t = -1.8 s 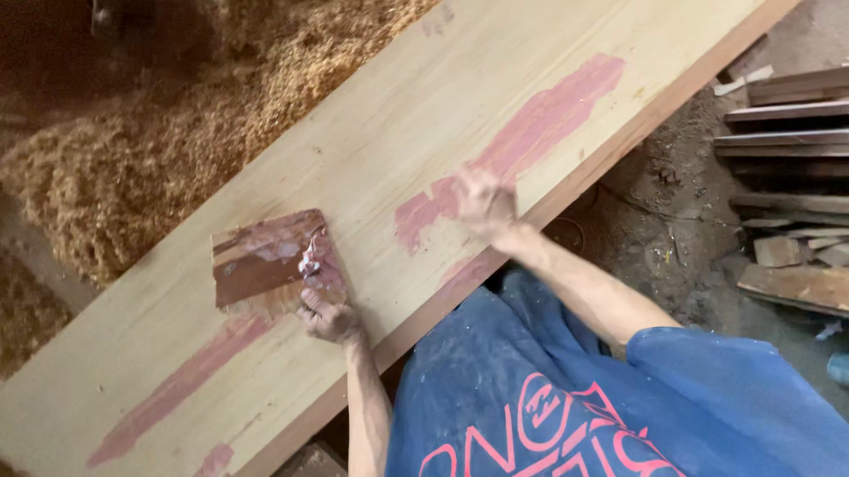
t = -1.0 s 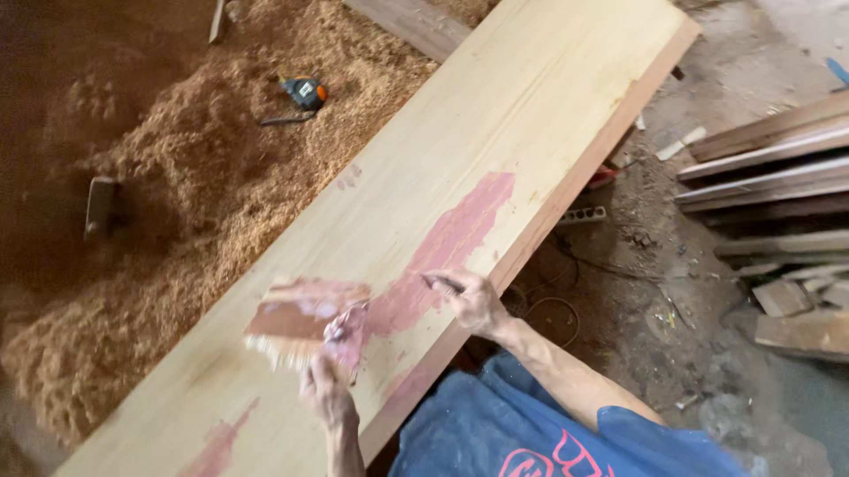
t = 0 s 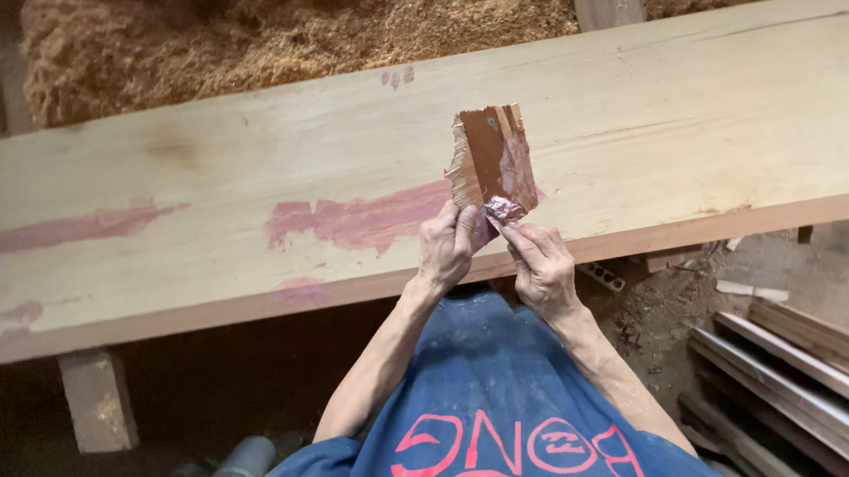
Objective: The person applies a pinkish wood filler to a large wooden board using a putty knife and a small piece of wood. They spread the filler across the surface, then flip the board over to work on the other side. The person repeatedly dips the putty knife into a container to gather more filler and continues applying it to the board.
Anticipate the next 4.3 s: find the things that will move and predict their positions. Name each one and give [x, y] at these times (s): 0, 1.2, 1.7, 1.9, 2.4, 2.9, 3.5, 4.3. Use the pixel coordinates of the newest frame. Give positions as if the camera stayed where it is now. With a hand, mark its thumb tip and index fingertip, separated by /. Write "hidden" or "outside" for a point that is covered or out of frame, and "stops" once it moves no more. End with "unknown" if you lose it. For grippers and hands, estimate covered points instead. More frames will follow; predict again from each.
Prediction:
filler-smeared square wooden palette: [492, 166] [462, 104] [455, 93] [454, 90] [453, 90] [452, 86] [454, 87] [415, 107]
small putty knife: [497, 221] [630, 170] [617, 166] [623, 152] [643, 153] [681, 143] [704, 159] [548, 163]
left hand: [471, 205]/[470, 214] [459, 145]/[467, 146] [446, 127]/[454, 143] [447, 126]/[452, 141] [446, 125]/[452, 143] [444, 119]/[451, 137] [447, 118]/[452, 139] [415, 141]/[424, 156]
right hand: [511, 242]/[504, 225] [635, 185]/[632, 165] [633, 180]/[615, 164] [635, 177]/[620, 154] [651, 166]/[639, 154] [684, 160]/[674, 148] [708, 165]/[705, 158] [557, 182]/[538, 167]

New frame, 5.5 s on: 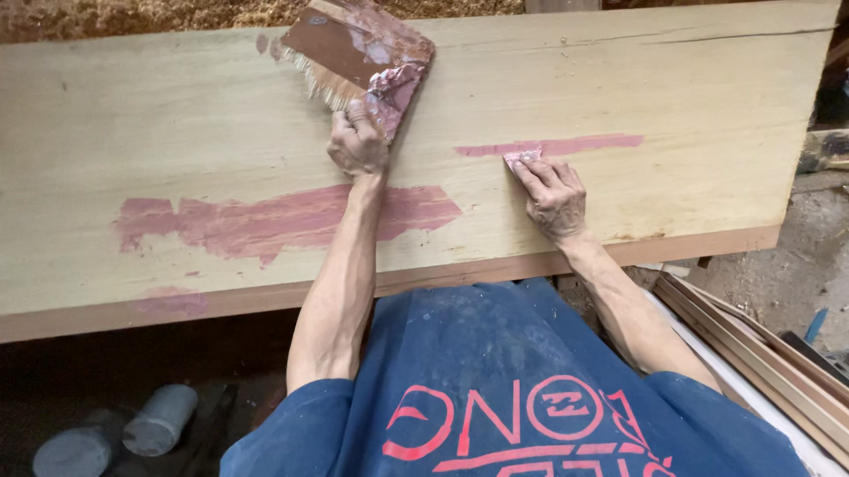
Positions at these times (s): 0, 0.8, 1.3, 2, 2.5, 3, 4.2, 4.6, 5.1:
filler-smeared square wooden palette: [358, 58] [400, 28] [396, 40] [392, 89] [260, 199] [270, 181] [451, 127] [559, 141] [603, 152]
small putty knife: [521, 159] [653, 176] [682, 188] [562, 150] [495, 172] [472, 171] [733, 172] [742, 168] [665, 183]
left hand: [353, 99]/[364, 116] [385, 69]/[386, 94] [380, 77]/[382, 102] [381, 137]/[399, 141] [274, 246]/[283, 229] [287, 232]/[299, 228] [443, 166]/[438, 151] [550, 187]/[541, 163] [592, 197]/[582, 178]
right hand: [532, 172]/[521, 159] [653, 186]/[651, 177] [696, 190]/[691, 183] [561, 164]/[560, 159] [500, 184]/[489, 163] [477, 188]/[468, 170] [729, 182]/[729, 169] [741, 176]/[741, 168] [672, 186]/[662, 181]

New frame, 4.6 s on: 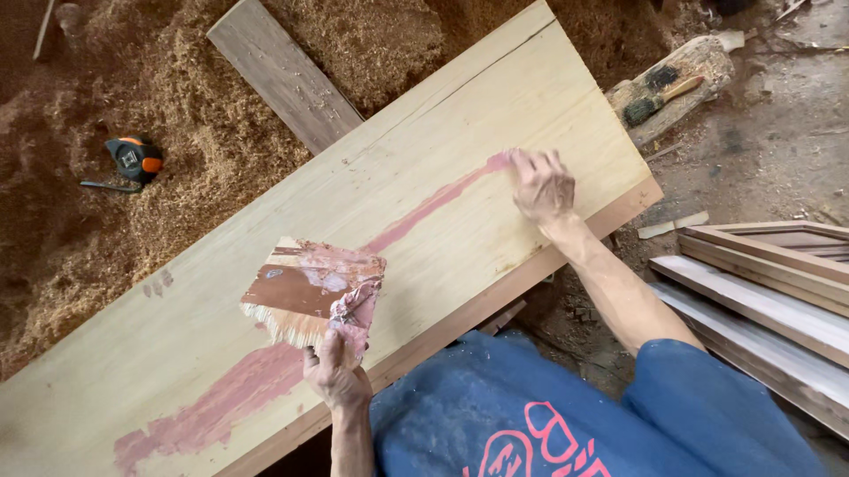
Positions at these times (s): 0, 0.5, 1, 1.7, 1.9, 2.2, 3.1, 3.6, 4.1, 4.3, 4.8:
filler-smeared square wooden palette: [316, 294] [354, 274] [376, 253] [355, 199] [305, 165] [310, 139] [304, 128] [312, 112] [319, 111] [318, 112] [307, 134]
small putty knife: [512, 158] [459, 222] [417, 281] [455, 244] [481, 146] [456, 87] [436, 85] [424, 107] [484, 71] [496, 55] [503, 52]
left hand: [331, 334]/[319, 317] [370, 314]/[360, 300] [375, 296]/[382, 282] [353, 246]/[361, 239] [308, 206]/[318, 194] [310, 178]/[325, 181] [312, 172]/[323, 173] [322, 161]/[333, 166] [326, 157]/[334, 161] [326, 159]/[333, 161] [317, 173]/[325, 181]
right hand: [515, 165]/[513, 156] [462, 224]/[459, 219] [436, 291]/[418, 284] [464, 245]/[450, 238] [486, 155]/[479, 140] [467, 102]/[458, 84] [449, 110]/[433, 97] [438, 117]/[421, 104] [500, 83]/[485, 68] [507, 75]/[496, 62] [512, 61]/[506, 51]

